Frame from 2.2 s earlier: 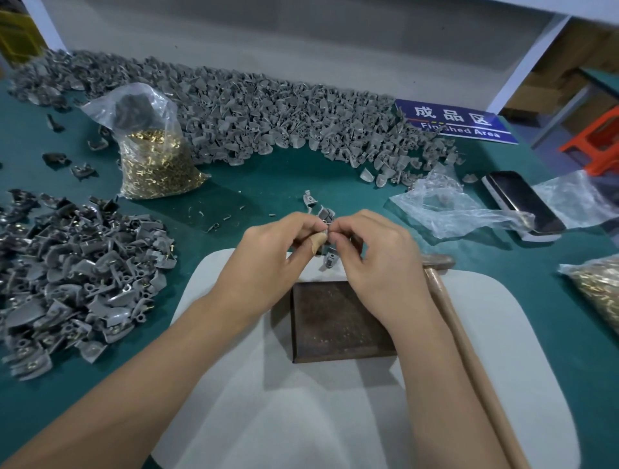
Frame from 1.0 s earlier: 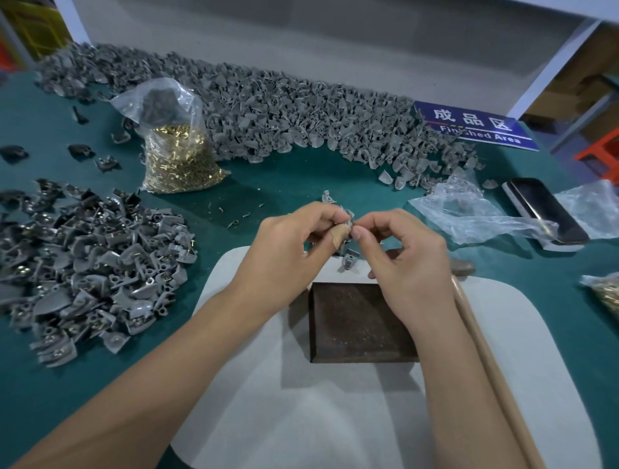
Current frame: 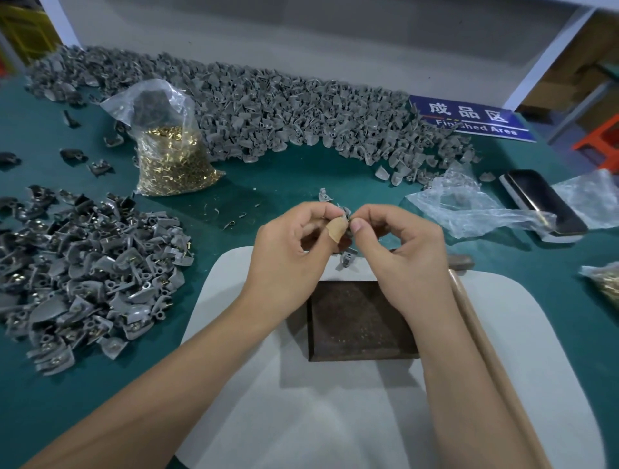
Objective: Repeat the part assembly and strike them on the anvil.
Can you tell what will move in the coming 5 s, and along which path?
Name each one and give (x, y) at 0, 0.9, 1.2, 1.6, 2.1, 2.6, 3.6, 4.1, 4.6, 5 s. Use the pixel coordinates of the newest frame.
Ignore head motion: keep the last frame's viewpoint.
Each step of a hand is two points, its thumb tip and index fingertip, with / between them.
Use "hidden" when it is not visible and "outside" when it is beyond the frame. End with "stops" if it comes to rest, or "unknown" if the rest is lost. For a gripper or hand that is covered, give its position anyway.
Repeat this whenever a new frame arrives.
wooden-handled hammer: (462, 300) (462, 300) (462, 300) (468, 296) (452, 291) (423, 294) (437, 266) (425, 259) (432, 282) (459, 287)
small gray metal part: (347, 223) (344, 228) (361, 241) (380, 314) (378, 304) (379, 307) (380, 304) (379, 303) (378, 302) (312, 289)
left hand: (341, 222)/(341, 216) (338, 223)/(339, 218) (350, 237)/(349, 235) (369, 309)/(370, 306) (364, 300)/(367, 298) (372, 301)/(369, 297) (367, 299)/(366, 294) (366, 298)/(365, 298) (362, 302)/(369, 303) (300, 290)/(308, 294)
right hand: (357, 224)/(352, 227) (354, 229)/(345, 223) (430, 226)/(416, 222) (473, 298)/(481, 309) (467, 313)/(456, 333) (447, 324)/(436, 331) (469, 318)/(452, 326) (462, 306)/(454, 329) (462, 300)/(476, 308) (321, 297)/(317, 276)

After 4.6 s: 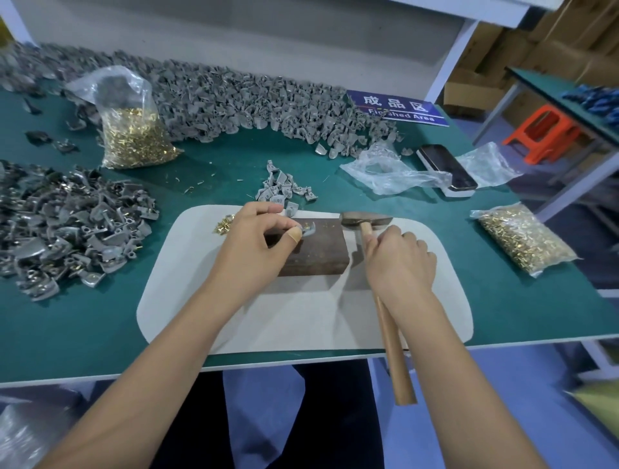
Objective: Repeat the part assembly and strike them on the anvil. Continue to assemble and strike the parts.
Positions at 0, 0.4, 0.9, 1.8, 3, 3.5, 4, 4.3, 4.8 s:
wooden-handled hammer: (368, 238) (390, 241) stops
small gray metal part: (308, 229) (254, 217) (140, 207) hidden hidden hidden hidden hidden hidden
small gray metal part: hidden hidden hidden hidden hidden hidden (272, 168) (273, 153) (281, 168)
left hand: (295, 230)/(301, 231) (244, 218)/(251, 223) (117, 201)/(126, 205) (163, 204)/(155, 181) (281, 167)/(271, 168) (260, 134)/(270, 158) (265, 169)/(272, 157) (266, 156)/(267, 152) (271, 164)/(271, 163)
right hand: (374, 231)/(389, 240) (261, 223)/(257, 208) (150, 212)/(141, 197) (236, 202)/(231, 193) (287, 180)/(286, 171) (298, 167)/(295, 170) (309, 168)/(308, 175) (305, 171)/(303, 168) (292, 174)/(290, 175)

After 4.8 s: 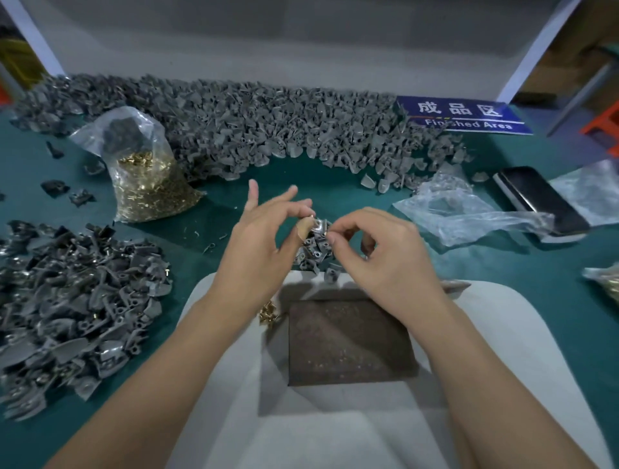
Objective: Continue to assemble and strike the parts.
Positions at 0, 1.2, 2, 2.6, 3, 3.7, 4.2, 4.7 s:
wooden-handled hammer: (454, 289) (454, 289) (454, 289) (454, 289) (431, 289) (403, 267) (412, 259) (391, 278)
small gray metal part: (320, 227) (329, 231) (330, 235) (343, 276) (353, 318) (349, 318) stops
left hand: (308, 222)/(307, 219) (322, 229)/(326, 222) (321, 234)/(326, 222) (333, 274)/(334, 270) (340, 314)/(340, 314) (337, 317)/(337, 315) (337, 318)/(337, 318) (332, 318)/(332, 319)
right hand: (336, 235)/(333, 237) (337, 235)/(332, 238) (338, 238)/(336, 244) (404, 245)/(390, 254) (430, 324)/(451, 322) (417, 329)/(408, 317) (416, 323)/(410, 313) (395, 334)/(395, 336)

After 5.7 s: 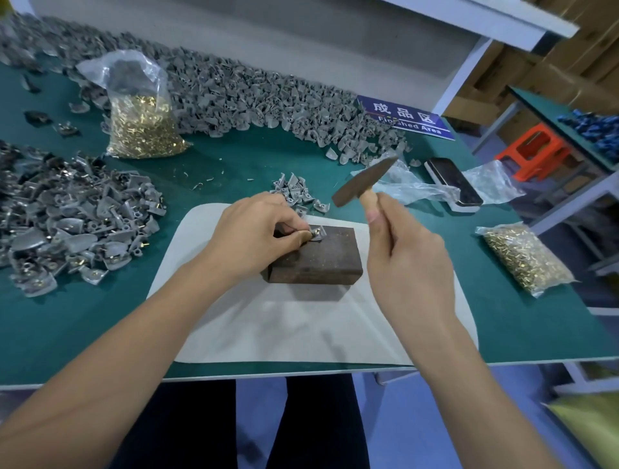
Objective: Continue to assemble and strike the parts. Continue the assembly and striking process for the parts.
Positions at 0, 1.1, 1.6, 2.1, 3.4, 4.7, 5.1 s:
wooden-handled hammer: (368, 199) (373, 231) (382, 212) stops
small gray metal part: (316, 233) (320, 231) (281, 214) hidden hidden hidden hidden
left hand: (308, 234)/(307, 232) (309, 227)/(309, 231) (275, 212)/(279, 220) (91, 217)/(86, 218) (245, 201)/(251, 208) (287, 185)/(298, 174) (294, 181)/(296, 172)
right hand: (376, 207)/(368, 219) (383, 230)/(378, 246) (293, 214)/(286, 203) (145, 223)/(133, 224) (271, 192)/(266, 186) (316, 178)/(314, 175) (312, 177)/(310, 173)

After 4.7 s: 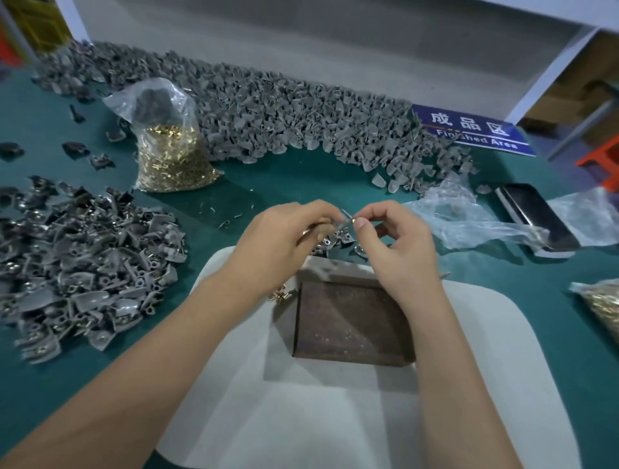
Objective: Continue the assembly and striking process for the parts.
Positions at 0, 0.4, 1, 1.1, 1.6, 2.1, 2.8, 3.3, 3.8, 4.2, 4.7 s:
wooden-handled hammer: (445, 276) (445, 276) (445, 276) (445, 276) hidden hidden (435, 309) (403, 300) (399, 294) (384, 297) (379, 295)
small gray metal part: (346, 217) (340, 222) (340, 223) (341, 223) (343, 230) (348, 229) (350, 301) stops
left hand: (323, 229)/(337, 217) (332, 227)/(335, 217) (334, 225)/(338, 218) (334, 225)/(339, 219) (335, 229)/(339, 225) (343, 232)/(344, 227) (338, 301)/(339, 296) (339, 301)/(339, 298) (334, 298)/(336, 295) stops
right hand: (360, 221)/(357, 220) (354, 222)/(352, 219) (351, 225)/(346, 224) (350, 227)/(345, 225) (347, 232)/(342, 227) (356, 233)/(356, 225) (431, 314)/(437, 315) (400, 304)/(394, 298) (394, 300)/(391, 293) (383, 300)/(384, 301) (382, 296)/(386, 306)

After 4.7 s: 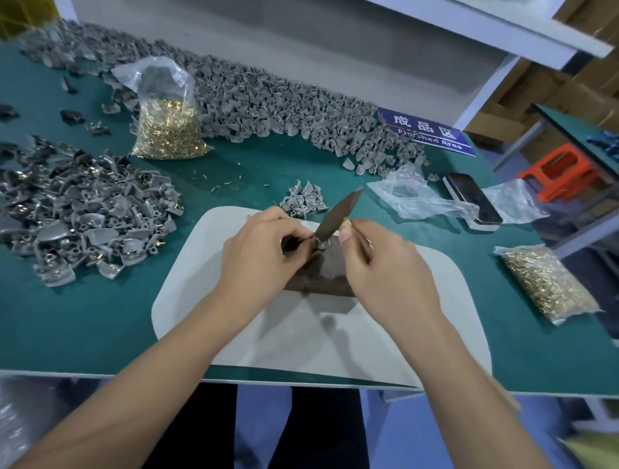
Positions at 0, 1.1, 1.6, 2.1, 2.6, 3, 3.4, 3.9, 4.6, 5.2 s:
wooden-handled hammer: (345, 224) (356, 228) (348, 225) (353, 221) (373, 219) (363, 218) (354, 226) (364, 241) (353, 233) (348, 233)
small gray metal part: (321, 244) (322, 241) (322, 242) (322, 241) (321, 242) (304, 225) (307, 238) (312, 250) stops
left hand: (310, 241)/(310, 238) (309, 239)/(308, 242) (308, 240)/(309, 242) (308, 239)/(310, 240) (309, 240)/(310, 238) (294, 229)/(291, 217) (300, 239)/(302, 233) (302, 245)/(311, 239) stops
right hand: (348, 229)/(350, 241) (357, 232)/(358, 239) (350, 233)/(347, 223) (352, 230)/(350, 224) (367, 235)/(373, 215) (374, 219)/(364, 240) (365, 228)/(354, 248) (371, 242)/(363, 265) (365, 232)/(352, 243) (359, 235)/(348, 238)

